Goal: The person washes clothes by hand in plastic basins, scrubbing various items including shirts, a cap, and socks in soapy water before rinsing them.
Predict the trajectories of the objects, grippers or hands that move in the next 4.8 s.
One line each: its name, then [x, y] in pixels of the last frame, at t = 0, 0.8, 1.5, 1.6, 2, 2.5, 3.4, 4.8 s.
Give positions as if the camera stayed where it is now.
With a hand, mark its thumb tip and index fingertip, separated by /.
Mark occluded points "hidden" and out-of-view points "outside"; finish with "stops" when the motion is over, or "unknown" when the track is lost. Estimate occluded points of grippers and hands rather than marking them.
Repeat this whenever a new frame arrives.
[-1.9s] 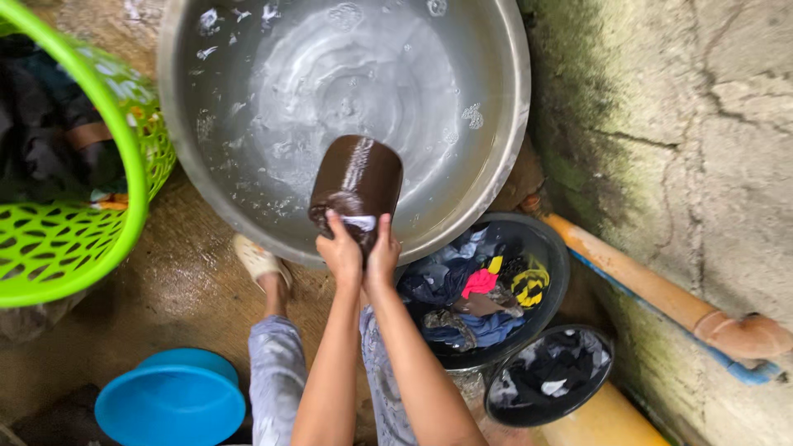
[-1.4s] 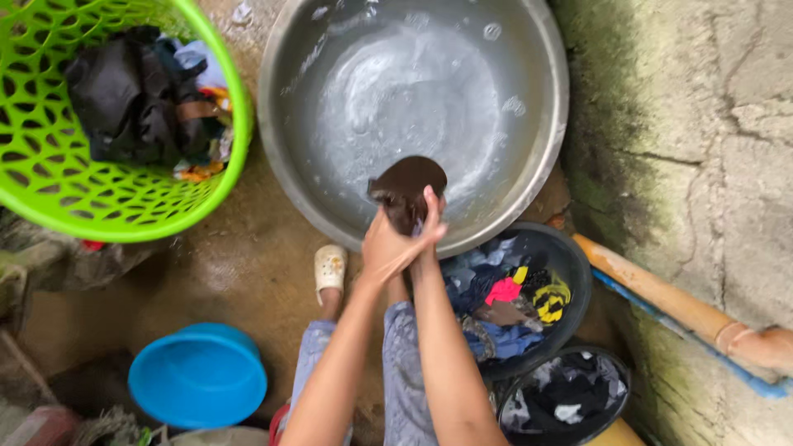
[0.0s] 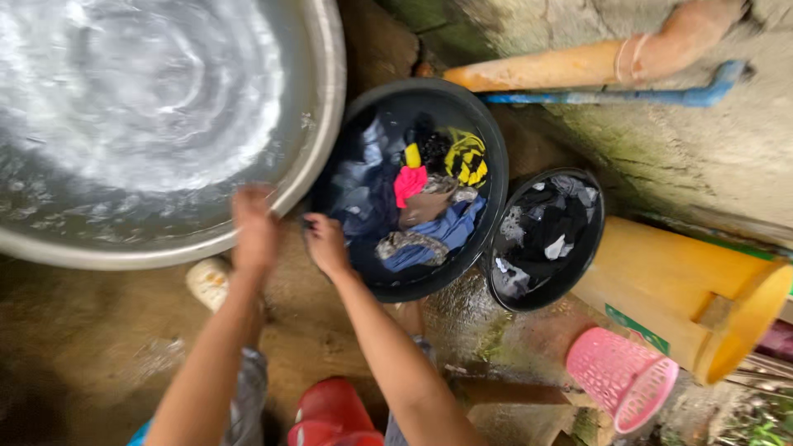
light blue garment with teal trim: [361, 159] [344, 175] [392, 260] [371, 261] [387, 239] [374, 218] [421, 295] [431, 302]
left hand: [268, 220]/[266, 188] [328, 207]/[325, 190] [380, 294]/[379, 305] [346, 262]/[349, 266] [362, 235]/[358, 240] [359, 238]/[347, 225] [369, 279]/[378, 274] [417, 315]/[421, 308]
right hand: [307, 229]/[307, 214] [406, 227]/[403, 221] [378, 256]/[371, 261] [376, 265]/[373, 265] [394, 234]/[393, 248] [374, 242]/[375, 216] [431, 262]/[418, 251] [396, 253]/[392, 258]

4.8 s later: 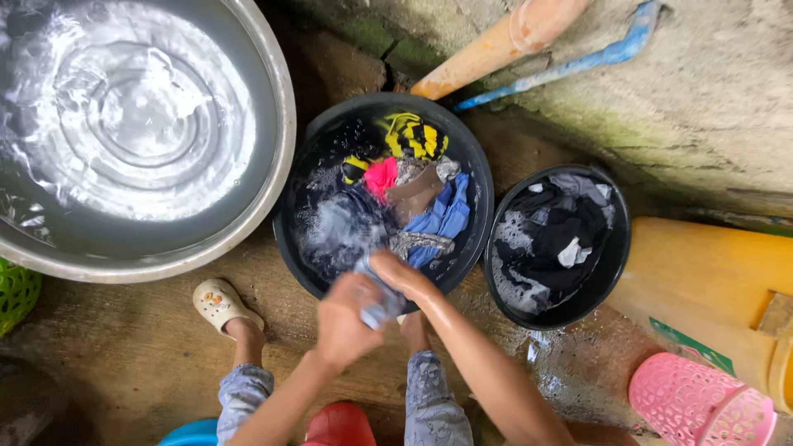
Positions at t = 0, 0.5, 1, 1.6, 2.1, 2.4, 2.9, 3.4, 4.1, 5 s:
light blue garment with teal trim: [379, 292] [178, 180] [246, 86] stops
yellow and black garment: [414, 136] [414, 136] [414, 136] [414, 136] [414, 136] [414, 136] [400, 159] [372, 177] [336, 225] [337, 263]
left hand: [377, 317]/[376, 305] [98, 188]/[118, 167] [288, 171]/[289, 166] [377, 203]/[369, 174] [363, 207]/[342, 176] [361, 185]/[345, 158] [348, 166]/[337, 152] [323, 189]/[325, 185] [287, 186]/[285, 179] [272, 173]/[287, 158]
right hand: [368, 264]/[366, 270] [219, 212]/[217, 132] [400, 199]/[403, 170] [410, 184]/[401, 157] [374, 194]/[357, 165] [364, 172]/[363, 138] [357, 167]/[370, 141] [331, 172]/[335, 165] [318, 182]/[318, 176] [306, 183]/[312, 182]

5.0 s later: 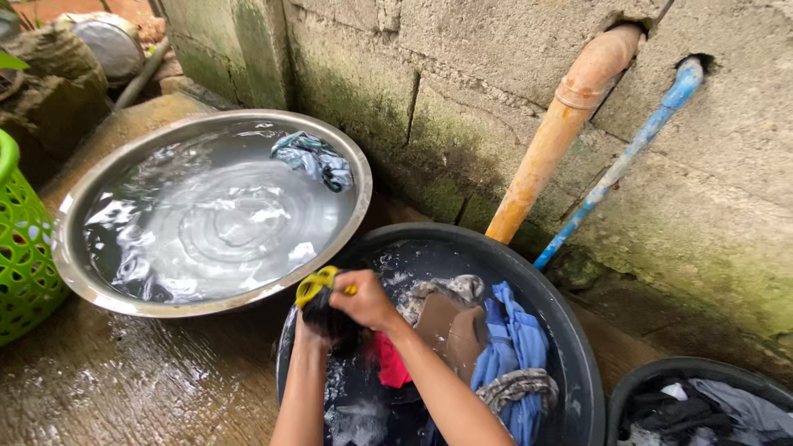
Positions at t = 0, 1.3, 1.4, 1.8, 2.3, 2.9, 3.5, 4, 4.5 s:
yellow and black garment: [325, 304] [381, 333] [377, 337] [277, 251] [248, 168] stops
gray camouflage garment: [440, 292] [440, 292] [440, 292] [440, 292] [437, 284] [394, 338] [388, 282] [371, 273] [369, 302]
left hand: [311, 289]/[333, 280] [391, 322]/[380, 297] [392, 330]/[384, 305] [262, 255]/[294, 240] [390, 336]/[384, 307] [398, 369]/[388, 348] [383, 311]/[363, 285] [310, 258]/[324, 259] [358, 337]/[366, 310]
right hand: [339, 291]/[347, 293] [398, 305]/[375, 301] [393, 309]/[371, 309] [364, 235]/[351, 224] [414, 295]/[423, 272] [384, 332]/[395, 326] [394, 253]/[395, 261] [416, 238]/[425, 245] [393, 338]/[404, 295]

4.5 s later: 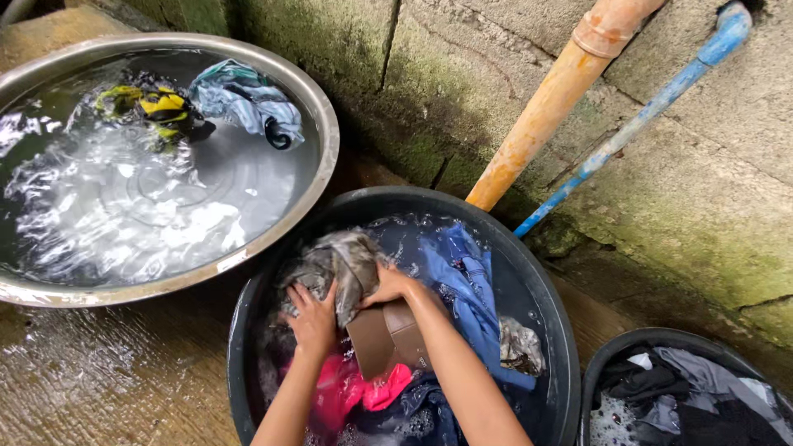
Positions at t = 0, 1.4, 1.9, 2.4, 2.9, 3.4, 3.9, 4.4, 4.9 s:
gray camouflage garment: [335, 273] [341, 282] [321, 308] [342, 339] [344, 339] [341, 353] [343, 342] [345, 358] [346, 353]
left hand: [323, 309]/[332, 279] [336, 299]/[321, 267] [295, 278]/[308, 274] [331, 285]/[331, 295] [317, 292]/[321, 288] [317, 289]/[328, 290] [314, 286]/[327, 288] [314, 303]/[317, 306] [317, 288]/[327, 293]
right hand: [362, 307]/[375, 260] [358, 271]/[369, 256] [341, 263]/[341, 265] [332, 283]/[333, 286] [349, 264]/[351, 275] [308, 272]/[316, 289] [308, 289]/[315, 302] [338, 282]/[339, 283] [296, 288]/[304, 301]

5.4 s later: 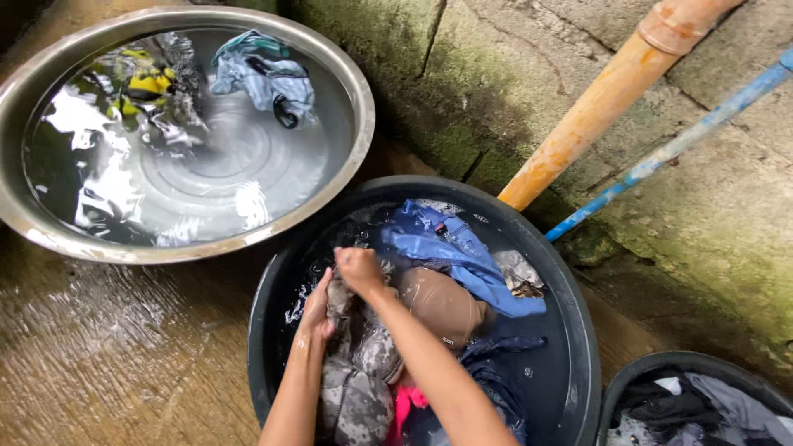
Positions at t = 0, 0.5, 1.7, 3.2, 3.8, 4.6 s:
gray camouflage garment: [357, 359] [358, 346] [373, 341] [397, 216] [367, 244] [386, 271]
left hand: [331, 273]/[345, 274] [310, 279]/[325, 283] [378, 335]/[363, 301] [335, 234]/[359, 238] [336, 216]/[355, 213] [325, 244]/[358, 241]
right hand: [336, 256]/[343, 272] [365, 275]/[366, 274] [364, 256]/[373, 263] [441, 174]/[420, 170] [397, 222]/[379, 221] [406, 228]/[396, 219]

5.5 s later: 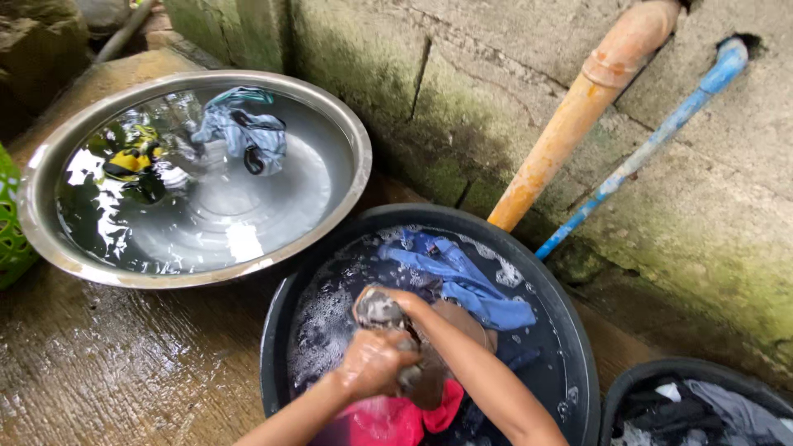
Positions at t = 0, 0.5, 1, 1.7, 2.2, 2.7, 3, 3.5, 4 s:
gray camouflage garment: [389, 328] [262, 197] stops
royal blue garment: [458, 279] [458, 279] [459, 276] [395, 285] [367, 282] [379, 279] [383, 288] [395, 289] [375, 290]
left hand: [397, 376]/[409, 357] [267, 218]/[245, 175] [360, 311]/[363, 279] [310, 301]/[335, 306] [320, 298]/[323, 293] [361, 315]/[335, 295] [389, 328]/[380, 306] [356, 340]/[343, 318] [367, 267]/[363, 271]
right hand: [356, 310]/[340, 301] [309, 215]/[310, 189] [419, 281]/[445, 257] [334, 321]/[348, 305] [354, 292]/[359, 283] [396, 293]/[389, 275] [412, 287]/[403, 280] [402, 281]/[397, 267] [390, 348]/[398, 283]

